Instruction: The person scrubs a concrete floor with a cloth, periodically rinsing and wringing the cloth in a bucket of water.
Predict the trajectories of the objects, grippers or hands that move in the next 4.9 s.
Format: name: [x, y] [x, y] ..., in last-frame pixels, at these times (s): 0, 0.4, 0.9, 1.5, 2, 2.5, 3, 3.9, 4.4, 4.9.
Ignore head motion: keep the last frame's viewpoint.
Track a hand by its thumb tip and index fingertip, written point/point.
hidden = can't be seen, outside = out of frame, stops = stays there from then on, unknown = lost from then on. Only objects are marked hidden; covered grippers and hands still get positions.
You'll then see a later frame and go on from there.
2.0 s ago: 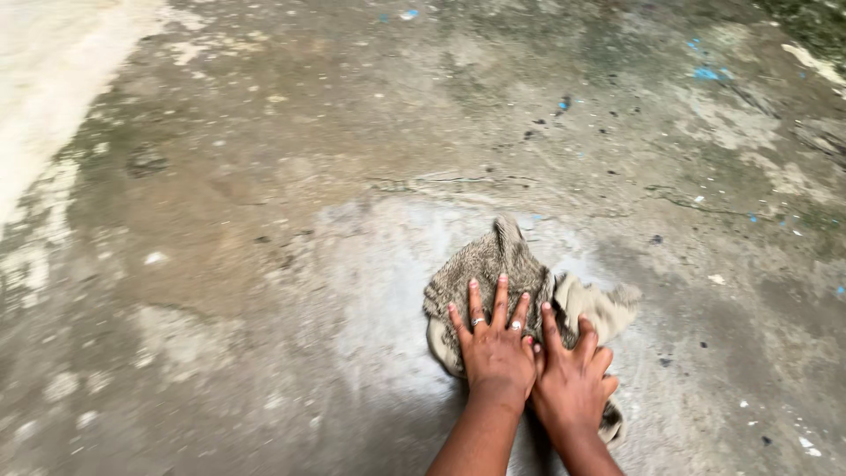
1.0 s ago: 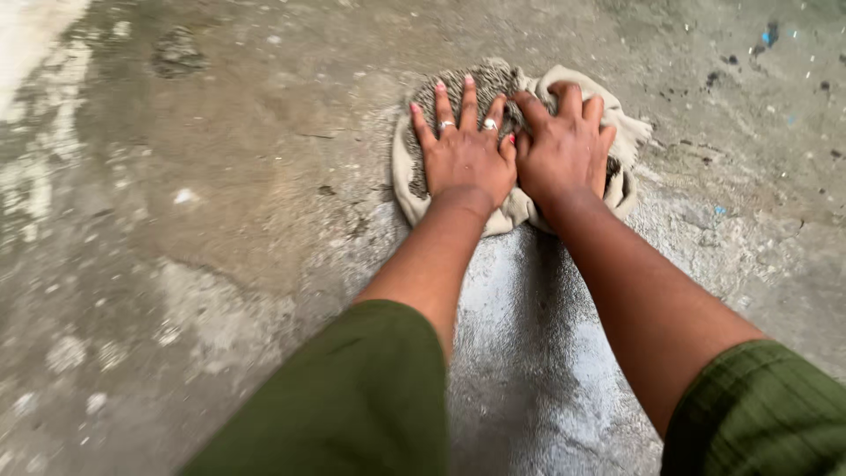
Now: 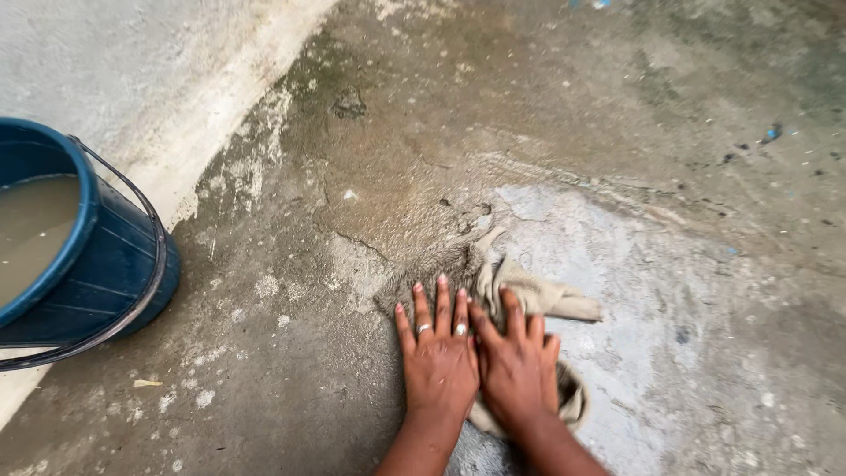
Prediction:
gray-beige cleaning cloth: [486, 324] [489, 212] [471, 215] [399, 306] [378, 188] [356, 207] [275, 306] outside outside [89, 239]
blue plastic bucket with handle: [63, 245] [63, 245] [63, 245] [63, 245] [63, 245] [63, 245] [63, 245] [63, 245] [63, 245] [182, 227]
left hand: [473, 332]/[462, 285] [482, 202]/[471, 167] [470, 222]/[461, 182] [379, 314]/[364, 273] [354, 172]/[349, 138] [337, 208]/[335, 175] [243, 335]/[236, 286] outside outside outside
right hand: [478, 341]/[475, 302] [485, 207]/[480, 179] [473, 223]/[472, 191] [386, 322]/[378, 283] [364, 174]/[356, 151] [347, 207]/[342, 182] [256, 333]/[252, 287] outside outside [135, 194]/[143, 184]

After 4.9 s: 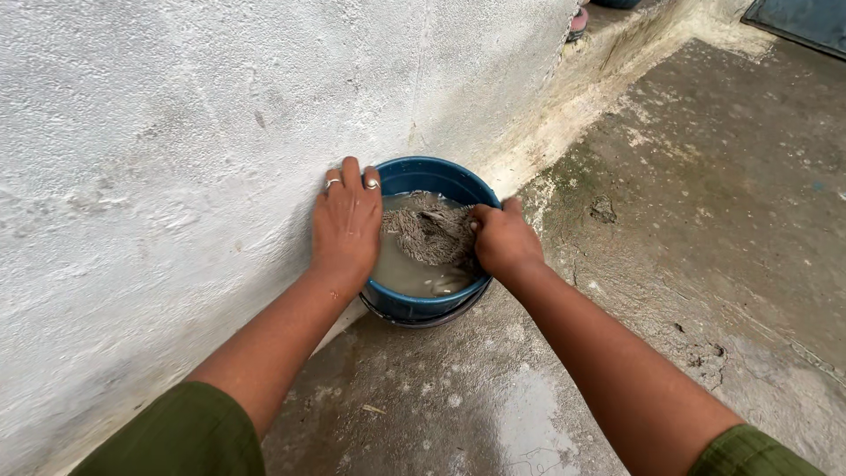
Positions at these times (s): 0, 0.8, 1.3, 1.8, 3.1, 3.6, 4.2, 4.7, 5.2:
gray-beige cleaning cloth: [434, 234] [426, 235] [414, 254] [300, 345] outside outside outside outside outside
blue plastic bucket with handle: [423, 242] [421, 240] [406, 262] [278, 400] hidden hidden hidden hidden hidden
left hand: [360, 210]/[361, 174] [338, 247]/[335, 242] [350, 296]/[341, 316] [177, 434]/[166, 468] outside outside outside outside outside/[5, 434]
right hand: [475, 218]/[471, 214] [470, 207]/[464, 201] [464, 223]/[449, 215] [367, 318]/[355, 305] outside outside outside outside outside

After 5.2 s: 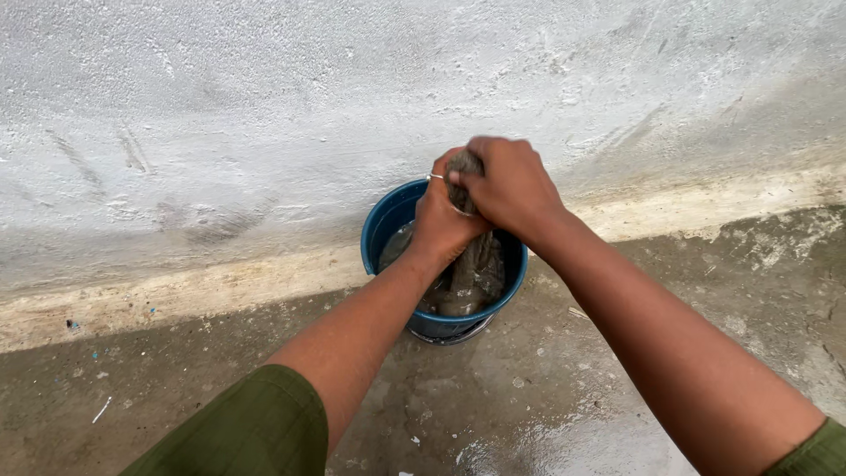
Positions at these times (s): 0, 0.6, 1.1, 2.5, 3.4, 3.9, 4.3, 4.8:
gray-beige cleaning cloth: [467, 231] [477, 130] [475, 239] [473, 192] [472, 183] [479, 178] [448, 198] [420, 236]
left hand: [508, 222]/[466, 150] [497, 238]/[438, 158] [497, 262]/[459, 195] [465, 171]/[452, 144] [421, 162]/[457, 166] [395, 149]/[475, 160] [421, 152]/[458, 162] [431, 189]/[447, 204]
right hand: [455, 175]/[466, 167] outside [466, 206]/[481, 195] [562, 164]/[537, 197] [533, 158]/[490, 164] [552, 137]/[517, 143] [462, 185]/[469, 185] [419, 249]/[424, 230]

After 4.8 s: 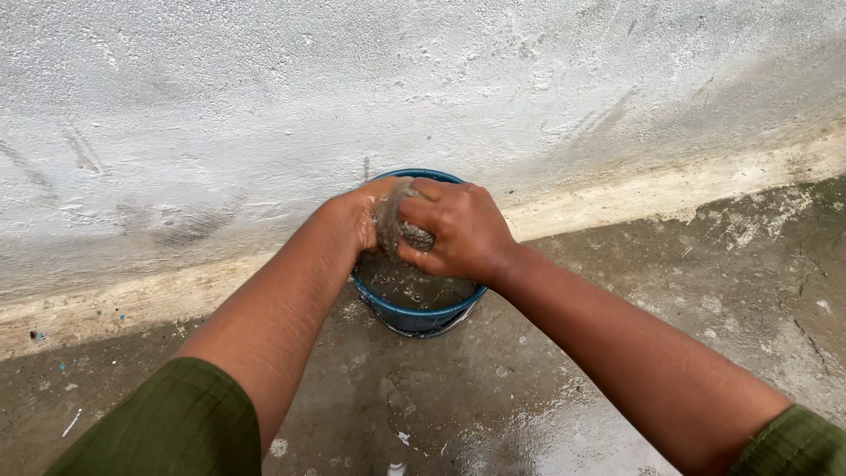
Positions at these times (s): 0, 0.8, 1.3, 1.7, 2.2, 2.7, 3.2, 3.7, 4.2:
gray-beige cleaning cloth: [400, 225] [440, 251] [661, 196] [813, 190] outside [840, 250] [810, 245] outside [735, 343]
left hand: [410, 176]/[427, 191] [464, 209]/[451, 219] [648, 152]/[623, 155] [766, 170]/[759, 131] outside outside outside outside [707, 336]/[687, 297]
right hand: [399, 237]/[403, 217] [440, 293]/[439, 257] [767, 174]/[730, 185] outside outside outside [756, 316]/[763, 289] outside [772, 374]/[801, 347]

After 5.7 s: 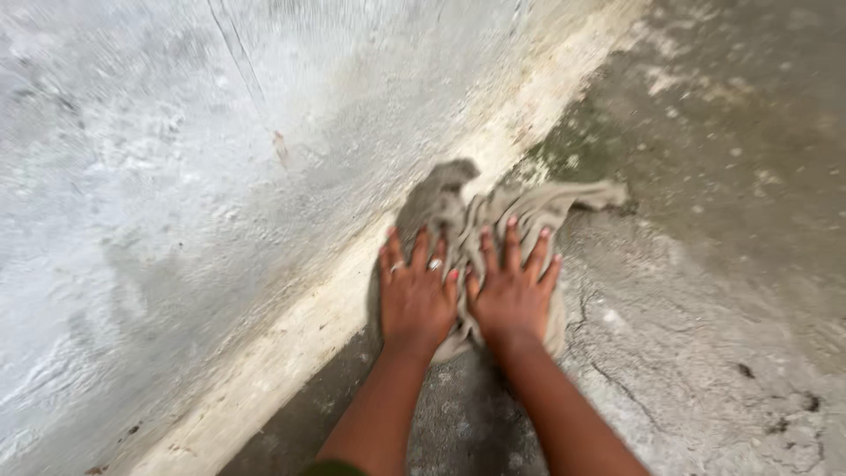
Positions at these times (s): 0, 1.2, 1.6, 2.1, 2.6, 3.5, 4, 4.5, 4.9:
gray-beige cleaning cloth: [476, 258] [401, 276] [578, 327] [562, 378] [570, 252] [653, 443] [723, 380] [665, 450] [612, 393]
left hand: [456, 269]/[440, 232] [399, 305]/[375, 279] [581, 346]/[555, 301] [552, 392]/[531, 339] [565, 254]/[543, 214] outside/[645, 424] [726, 388]/[706, 336] outside/[625, 411] [591, 399]/[575, 346]
right hand: [471, 266]/[490, 223] [407, 281]/[408, 237] [595, 341]/[609, 290] [564, 386]/[593, 336] [577, 246]/[589, 211] outside/[688, 415] [745, 390]/[763, 352] outside/[686, 457] [605, 421]/[620, 377]

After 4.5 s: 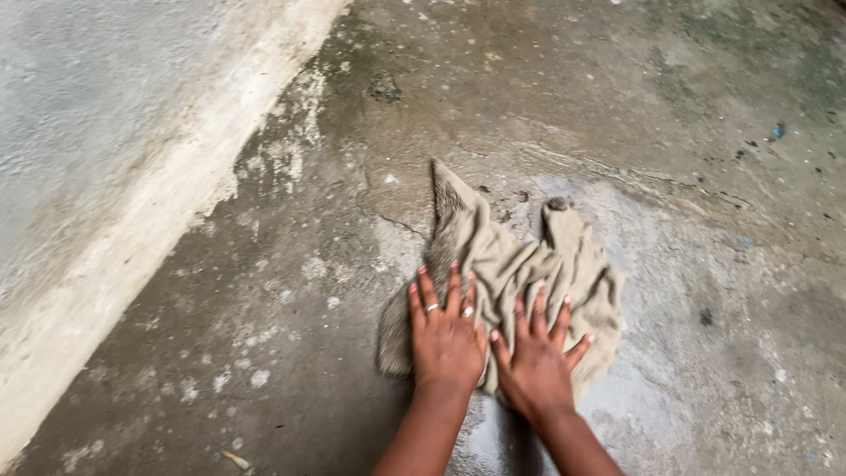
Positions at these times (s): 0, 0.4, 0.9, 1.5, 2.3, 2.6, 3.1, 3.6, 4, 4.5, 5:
gray-beige cleaning cloth: [505, 291] [461, 257] [458, 217] [379, 248] [363, 270] [340, 251] [335, 140] [235, 259] [117, 299] [338, 206] [461, 359]
left hand: [483, 320]/[472, 269] [444, 266]/[428, 224] [441, 225]/[427, 183] [352, 250]/[329, 214] [332, 313]/[308, 273] [305, 269]/[281, 235] [308, 148]/[293, 119] [182, 298]/[144, 262] [88, 317]/[39, 303] [333, 224]/[314, 194] [465, 423]/[430, 368]
right hand: [496, 330]/[522, 293] [459, 282]/[469, 244] [450, 240]/[467, 202] [363, 261]/[365, 216] [346, 325]/[347, 271] [323, 284]/[320, 238] [318, 158]/[328, 126] [200, 320]/[198, 265] [104, 319]/[83, 269] [357, 229]/[356, 189] [482, 440]/[483, 381]

